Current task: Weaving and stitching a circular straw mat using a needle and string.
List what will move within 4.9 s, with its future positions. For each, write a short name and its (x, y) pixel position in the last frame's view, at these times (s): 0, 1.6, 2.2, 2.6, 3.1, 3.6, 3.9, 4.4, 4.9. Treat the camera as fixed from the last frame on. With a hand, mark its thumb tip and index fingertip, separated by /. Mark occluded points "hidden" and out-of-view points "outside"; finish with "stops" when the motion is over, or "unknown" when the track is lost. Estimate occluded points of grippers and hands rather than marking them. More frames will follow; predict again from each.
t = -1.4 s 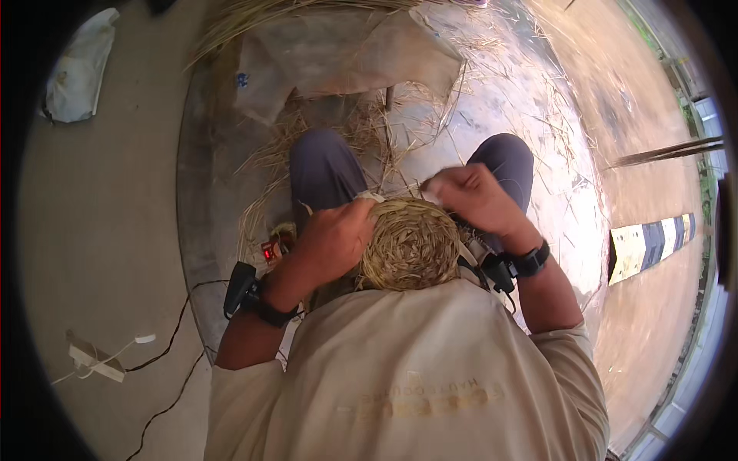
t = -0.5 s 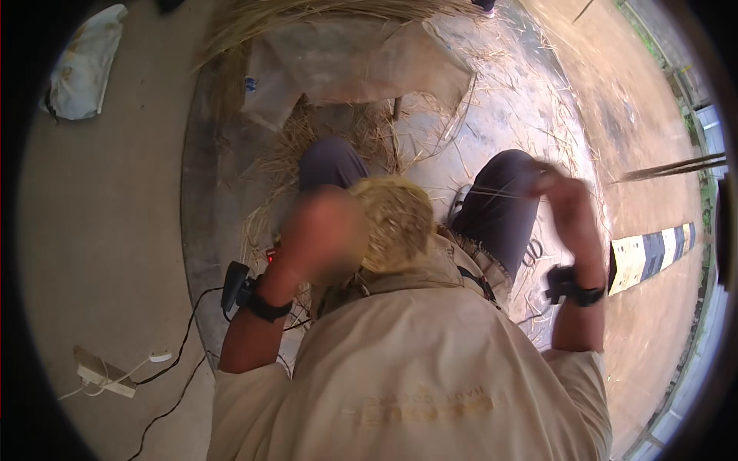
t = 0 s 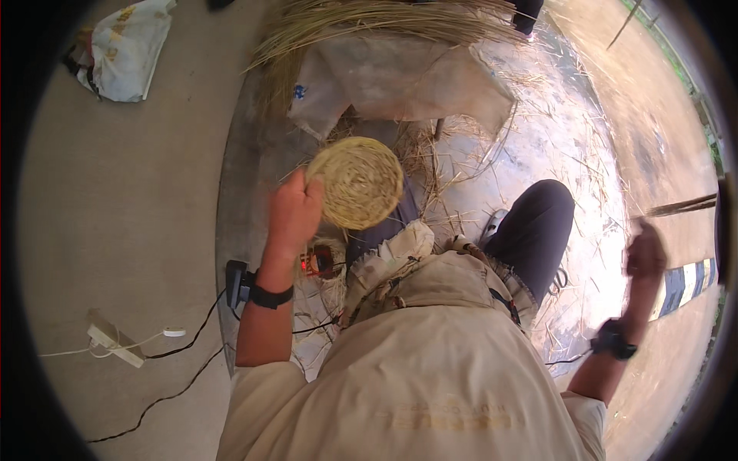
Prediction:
round woven straw mat: (354, 182) (439, 234) (454, 262) (318, 201) (406, 254) (440, 273) (445, 276) (442, 277) (443, 250)
metal needle with string: hidden (414, 186) (464, 165) (590, 215) (566, 195) (534, 172) (511, 157) (459, 235) (371, 348)
left hand: (317, 179)/(311, 180) (416, 227)/(412, 218) (433, 247)/(433, 242) (284, 198)/(280, 197) (375, 232)/(378, 212) (420, 245)/(435, 220) (421, 248)/(437, 226) (406, 254)/(412, 234) (405, 241)/(411, 217)
right hand: (642, 233)/(636, 219) (455, 232)/(456, 228) (462, 197)/(448, 188) (599, 228)/(595, 220) (620, 208)/(616, 192) (505, 248)/(493, 256) (520, 167)/(497, 170) (464, 249)/(467, 247) (389, 321)/(378, 311)

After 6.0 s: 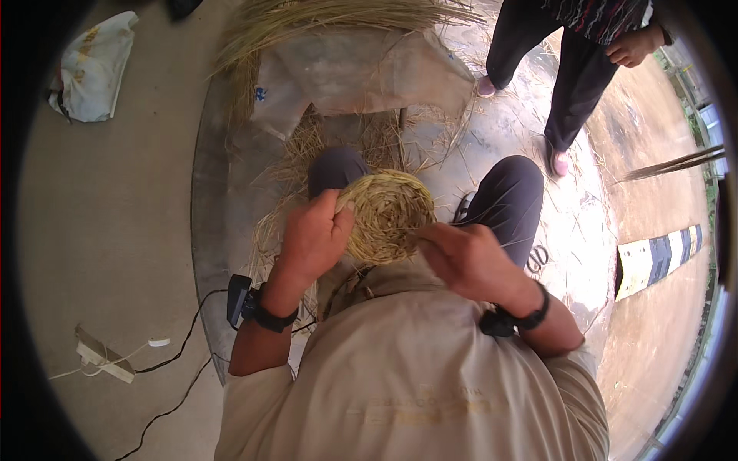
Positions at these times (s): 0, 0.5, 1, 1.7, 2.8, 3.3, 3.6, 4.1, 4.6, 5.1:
round woven straw mat: (386, 216) (393, 215) (381, 209) (415, 245) (388, 251) (399, 256) (400, 258) (406, 255) (396, 237) (360, 213)
metal needle with string: (406, 234) (386, 224) (371, 220) (396, 127) hidden (459, 206) (414, 171) (384, 241) (349, 319) (366, 269)
left hand: (349, 205)/(340, 201) (359, 209)/(351, 205) (342, 207)/(335, 194) (387, 240)/(385, 229) (342, 228)/(353, 198) (378, 225)/(390, 203) (366, 234)/(381, 214) (367, 234)/(373, 212) (359, 230)/(362, 205) (324, 203)/(317, 205)
right hand: (427, 253)/(423, 241) (401, 244)/(400, 235) (392, 241)/(398, 247) (394, 158)/(404, 170) (543, 176)/(535, 157) (472, 199)/(456, 215) (434, 161)/(424, 178) (462, 166)/(449, 184) (368, 311)/(352, 304) (603, 182)/(597, 169)

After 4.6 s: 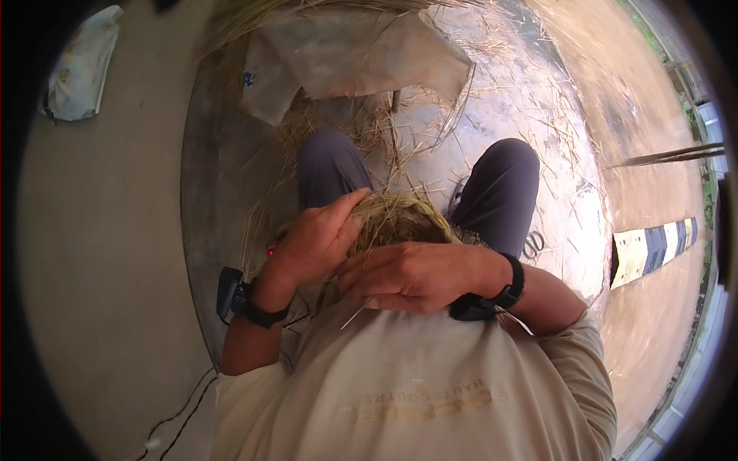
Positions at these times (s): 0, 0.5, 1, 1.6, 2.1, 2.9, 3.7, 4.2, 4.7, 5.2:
round woven straw mat: (400, 227) (361, 201) (382, 207) (396, 199) (389, 215) (409, 233) (287, 213) (392, 248) stops
metal needle with string: (354, 315) (370, 261) (386, 211) (359, 189) (340, 173) (406, 140) (407, 167) (407, 182) (461, 127) (406, 226)
left hand: (362, 220)/(364, 193) (323, 191)/(315, 193) (344, 196)/(337, 189) (361, 204)/(353, 198) (363, 210)/(351, 207) (386, 223)/(380, 217) (263, 207)/(251, 208) (359, 225)/(380, 196) (371, 216)/(391, 192) (352, 228)/(355, 204)
right hand: (374, 306)/(357, 299) (609, 175)/(602, 162) (399, 229)/(399, 223) (384, 212)/(380, 210) (381, 235)/(375, 234) (400, 168)/(400, 165) (642, 176)/(644, 162) (425, 205)/(413, 200) (467, 133)/(433, 145) (449, 163)/(434, 179)

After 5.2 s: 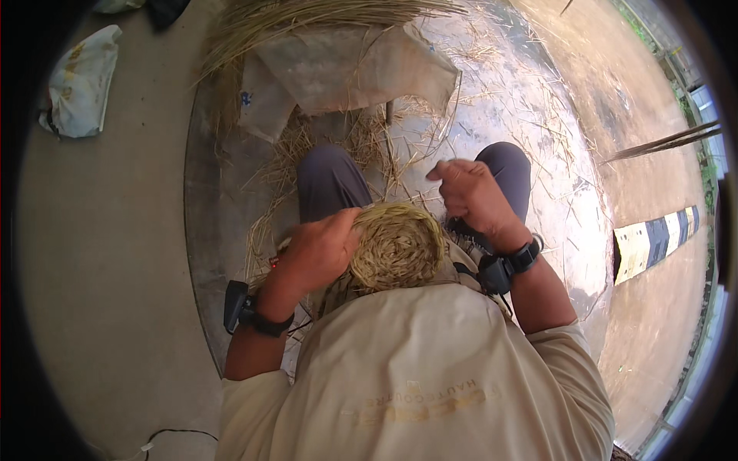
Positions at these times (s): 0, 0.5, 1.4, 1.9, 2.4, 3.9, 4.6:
round woven straw mat: (394, 248) (394, 229) (358, 204) (377, 214) (387, 201) (295, 216) (384, 245)
metal needle with string: (405, 225) (354, 323) (371, 260) (380, 229) hidden (616, 97) (410, 192)
left hand: (356, 233)/(358, 211) (357, 224)/(357, 200) (319, 198)/(315, 191) (342, 207)/(337, 199) (351, 212)/(345, 203) (258, 213)/(253, 195) (349, 225)/(363, 192)
right hand: (443, 165)/(430, 182) (362, 310)/(353, 304) (479, 222)/(471, 206) (392, 244)/(388, 231) (373, 221)/(377, 218) (615, 133)/(610, 105) (421, 211)/(410, 219)

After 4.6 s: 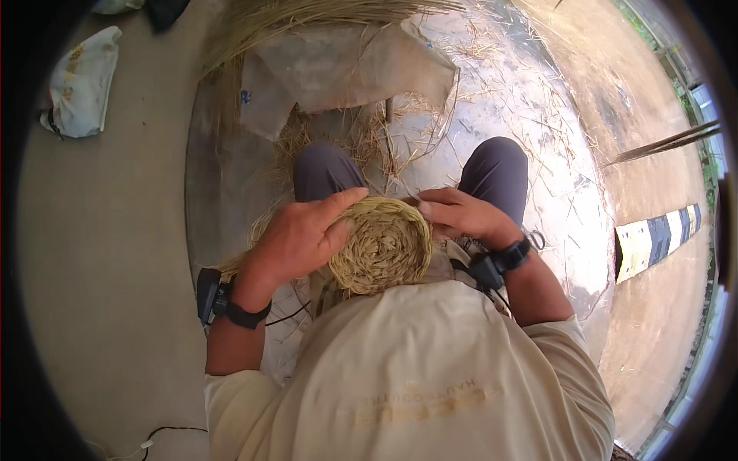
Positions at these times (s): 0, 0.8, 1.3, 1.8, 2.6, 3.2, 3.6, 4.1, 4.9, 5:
round woven straw mat: (379, 244) (384, 249) (384, 235) (384, 221) (368, 204) (380, 196) (374, 193) (393, 225) (288, 214) (319, 223)
metal needle with string: (406, 190) (406, 198) hidden hidden (367, 214) (363, 182) (360, 162) (357, 134) (626, 133) (605, 140)
left hand: (344, 224)/(358, 192) (338, 238)/(340, 214) (350, 225)/(356, 200) (350, 220)/(344, 210) (332, 199)/(326, 189) (348, 204)/(340, 193) (338, 197)/(332, 182) (362, 220)/(366, 196) (254, 208)/(250, 190) (282, 213)/(280, 194)
right hand: (416, 210)/(407, 218) (413, 198)/(426, 218) (336, 239)/(328, 241) (384, 279)/(374, 275) (389, 228)/(383, 219) (373, 220)/(374, 215) (370, 223)/(378, 225) (362, 168)/(375, 170) (633, 148)/(637, 129) (583, 135)/(580, 116)

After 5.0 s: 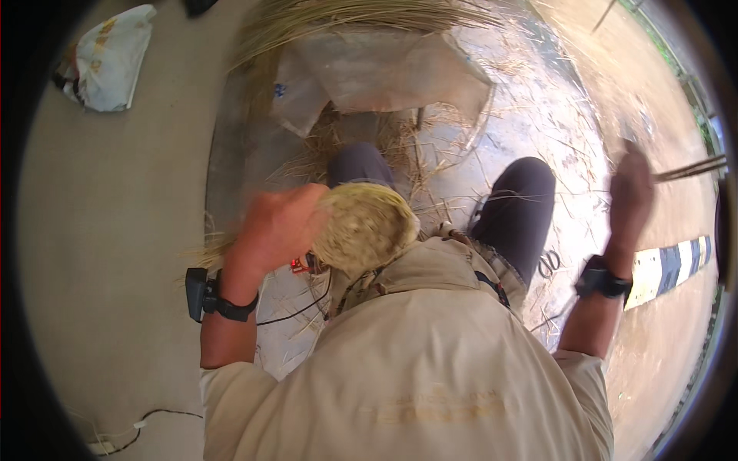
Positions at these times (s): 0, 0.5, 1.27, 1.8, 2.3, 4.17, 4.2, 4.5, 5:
round woven straw mat: (362, 227) (416, 250) (421, 252) (421, 239) (371, 205) (436, 234) (436, 233) (432, 233) (334, 206)
metal needle with string: (633, 174) (472, 220) (498, 151) (373, 317) hidden (409, 143) (409, 138) (413, 134) (679, 155)
left hand: (325, 213)/(325, 194) (390, 222)/(409, 197) (383, 230)/(386, 208) (384, 229)/(387, 204) (337, 190)/(327, 194) (408, 219)/(409, 201) (410, 217)/(408, 201) (401, 223)/(406, 199) (295, 196)/(295, 176)
right hand: (614, 167)/(613, 149) (473, 222)/(465, 233) (502, 154)/(484, 169) (386, 314)/(373, 307) (596, 179)/(583, 172) (417, 168)/(425, 169) (415, 164)/(423, 167) (427, 157)/(413, 144) (665, 173)/(661, 155)

